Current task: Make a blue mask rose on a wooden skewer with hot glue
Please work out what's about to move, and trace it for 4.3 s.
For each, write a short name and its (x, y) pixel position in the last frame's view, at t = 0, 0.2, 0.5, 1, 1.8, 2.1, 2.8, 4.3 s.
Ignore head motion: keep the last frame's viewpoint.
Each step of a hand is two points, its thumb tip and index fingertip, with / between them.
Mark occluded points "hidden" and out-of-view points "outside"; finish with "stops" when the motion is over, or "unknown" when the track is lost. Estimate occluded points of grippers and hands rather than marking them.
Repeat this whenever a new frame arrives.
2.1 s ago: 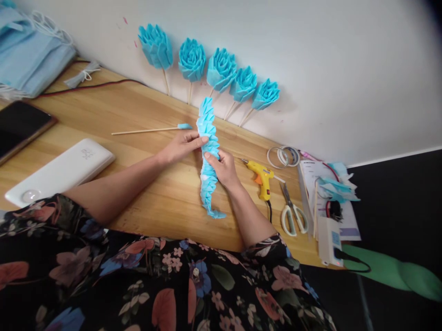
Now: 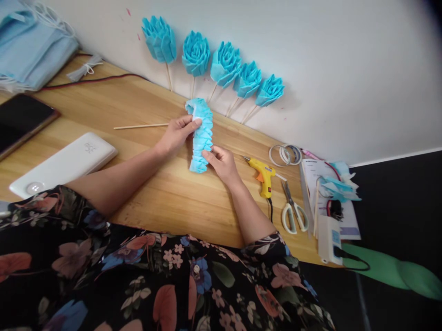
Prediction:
right hand: (203, 150)/(209, 161) (207, 146)/(213, 160) (215, 142)/(216, 157) (205, 146)/(205, 157) (212, 141)/(207, 155) (216, 140)/(207, 154) (218, 140)/(207, 156) (211, 143)/(207, 154)

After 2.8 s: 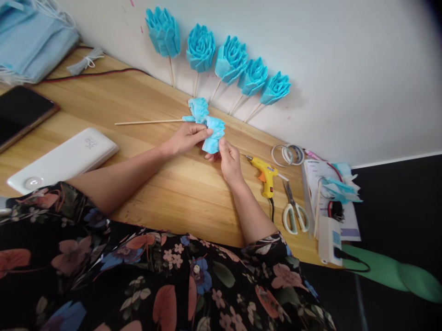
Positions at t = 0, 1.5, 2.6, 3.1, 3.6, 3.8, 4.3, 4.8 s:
pleated blue mask strip: (211, 126) (211, 127) (215, 133) (214, 136) (226, 155) (223, 152) (202, 167) (200, 172)
left hand: (219, 131)/(203, 147) (218, 131)/(206, 146) (211, 119)/(215, 136) (215, 130)/(211, 137) (225, 151)/(218, 164) (215, 121)/(209, 150) (210, 119)/(206, 127) (214, 135)/(207, 135)
right hand: (221, 138)/(209, 154) (214, 141)/(210, 152) (231, 142)/(225, 158) (240, 133)/(216, 148) unknown

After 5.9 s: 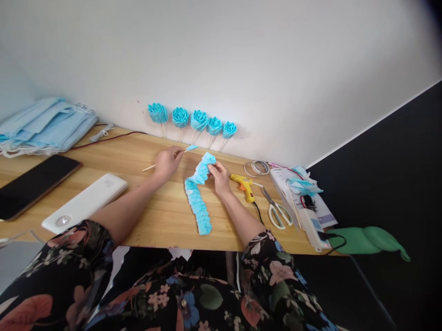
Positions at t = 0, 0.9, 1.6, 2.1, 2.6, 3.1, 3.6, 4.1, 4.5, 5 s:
pleated blue mask strip: (195, 189) (200, 159) (199, 170) stops
wooden skewer with blue tip: (170, 158) (172, 158) (172, 163) (170, 165) (169, 165) (170, 165) (174, 171) (173, 173) (174, 174) (173, 182)
yellow hot glue gun: (244, 185) (244, 185) (244, 185) (244, 185) (244, 185) (243, 183) (260, 161) (236, 170) (230, 175) (226, 178)
left hand: (182, 152)/(185, 152) (186, 154)/(190, 152) (186, 159)/(190, 159) (185, 161)/(189, 161) (183, 160)/(185, 158) (182, 161)/(185, 161) (186, 167)/(189, 167) (186, 174)/(190, 177) (188, 175)/(188, 180) (185, 185)/(183, 191)
right hand: (208, 164)/(208, 168) (214, 129)/(214, 121) (202, 144)/(204, 144) (237, 158)/(234, 155) (272, 197)/(268, 196) (244, 192)/(247, 189) (256, 175)/(254, 173) (239, 179)/(232, 173) (237, 180)/(227, 184) (236, 187)/(226, 193)

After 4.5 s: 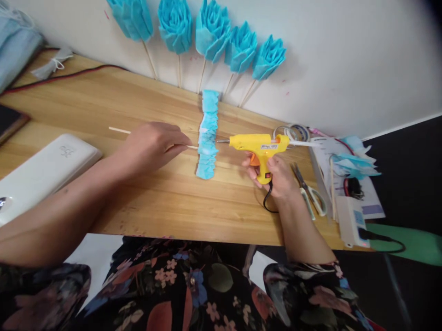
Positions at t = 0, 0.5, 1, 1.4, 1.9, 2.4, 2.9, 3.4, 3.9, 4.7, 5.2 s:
wooden skewer with blue tip: (162, 141) (163, 153) (165, 157) (167, 160) (166, 162) (168, 161) (171, 155) (173, 161) (177, 159) (172, 167) (169, 168)
yellow hot glue gun: (260, 149) (248, 156) (236, 160) (235, 159) (235, 161) (239, 162) (272, 155) (275, 153) (271, 149) (253, 156) (249, 163)
left hand: (188, 143)/(189, 149) (184, 157)/(183, 164) unknown
right hand: (269, 158)/(247, 159) (263, 167)/(243, 172) (252, 173)/(239, 176) (252, 171)/(239, 176) (251, 173)/(239, 178) (253, 170)/(241, 176) (266, 154)/(245, 158) (266, 153)/(244, 154) (263, 156)/(244, 163) (248, 174)/(237, 177) (240, 181)/(233, 179)

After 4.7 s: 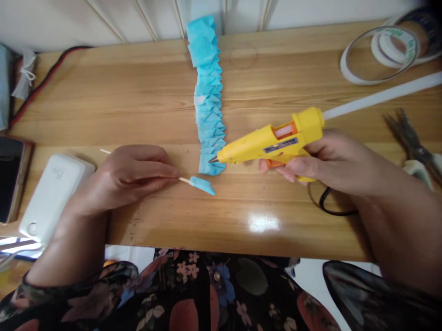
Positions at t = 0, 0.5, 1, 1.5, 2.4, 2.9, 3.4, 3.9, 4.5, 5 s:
wooden skewer with blue tip: (159, 171) (159, 172) (159, 171) (158, 170) (158, 171) (160, 171) (166, 169) stops
yellow hot glue gun: (275, 145) (264, 154) (267, 154) (269, 154) (283, 153) (279, 155) (278, 159) (282, 160) stops
left hand: (174, 179)/(180, 183) (176, 178)/(182, 183) (178, 177)/(182, 182) (179, 178)/(181, 182) (178, 175)/(179, 179) (176, 176)/(177, 179) (181, 174)/(181, 177) (182, 171)/(185, 175) (180, 169)/(185, 174) (177, 170)/(184, 172)
right hand: (279, 164)/(261, 167) (263, 177)/(254, 171) unknown

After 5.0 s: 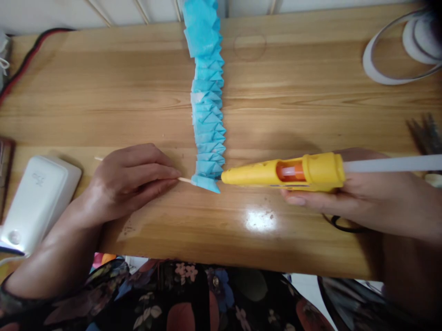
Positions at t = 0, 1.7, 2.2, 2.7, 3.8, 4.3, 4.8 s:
wooden skewer with blue tip: (159, 174) (154, 169) (153, 171) (152, 176) (151, 167) stops
yellow hot glue gun: (287, 174) (287, 171) (323, 138) (362, 101) (359, 97) (358, 100) (354, 100)
left hand: (171, 177)/(178, 180) (172, 174)/(177, 179) (174, 175)/(177, 181) (174, 178)/(175, 184) (171, 169)/(177, 168) stops
right hand: (276, 192)/(296, 197) (281, 197)/(299, 198) (319, 167)/(295, 176) (375, 119)/(299, 129) (373, 112)/(302, 129) (379, 113)/(301, 125) (365, 116)/(301, 134)

